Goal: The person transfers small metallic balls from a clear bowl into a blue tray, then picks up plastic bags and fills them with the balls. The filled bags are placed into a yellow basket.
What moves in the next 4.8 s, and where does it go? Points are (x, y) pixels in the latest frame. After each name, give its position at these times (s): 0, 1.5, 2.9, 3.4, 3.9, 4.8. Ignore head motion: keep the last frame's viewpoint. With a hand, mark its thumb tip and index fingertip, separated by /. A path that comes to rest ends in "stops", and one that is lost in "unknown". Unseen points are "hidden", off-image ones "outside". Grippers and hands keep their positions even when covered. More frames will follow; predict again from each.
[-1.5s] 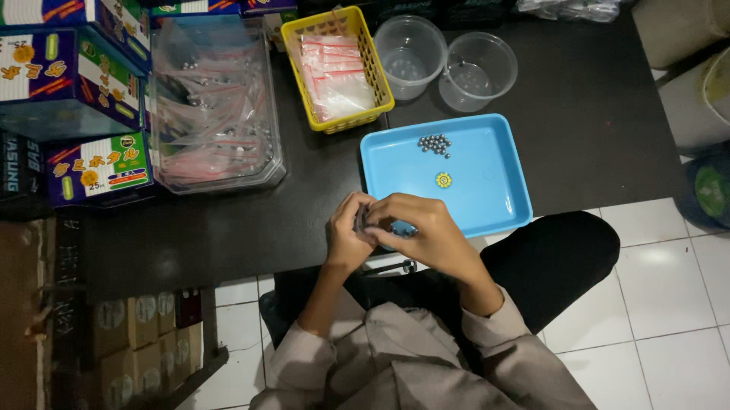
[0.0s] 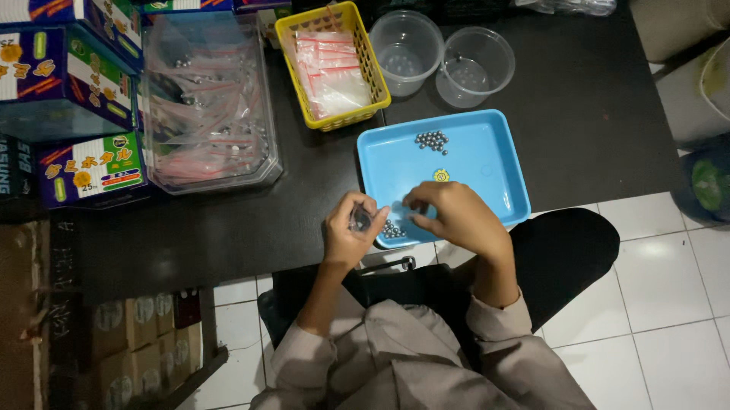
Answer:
small metallic balls: (394, 229) (394, 229) (394, 229) (396, 208) (386, 198) hidden
right hand: (413, 218)/(408, 209) (393, 207)/(393, 201) (403, 231)/(399, 217) (395, 215)/(394, 207) (387, 203)/(387, 195) (392, 229)/(391, 222)

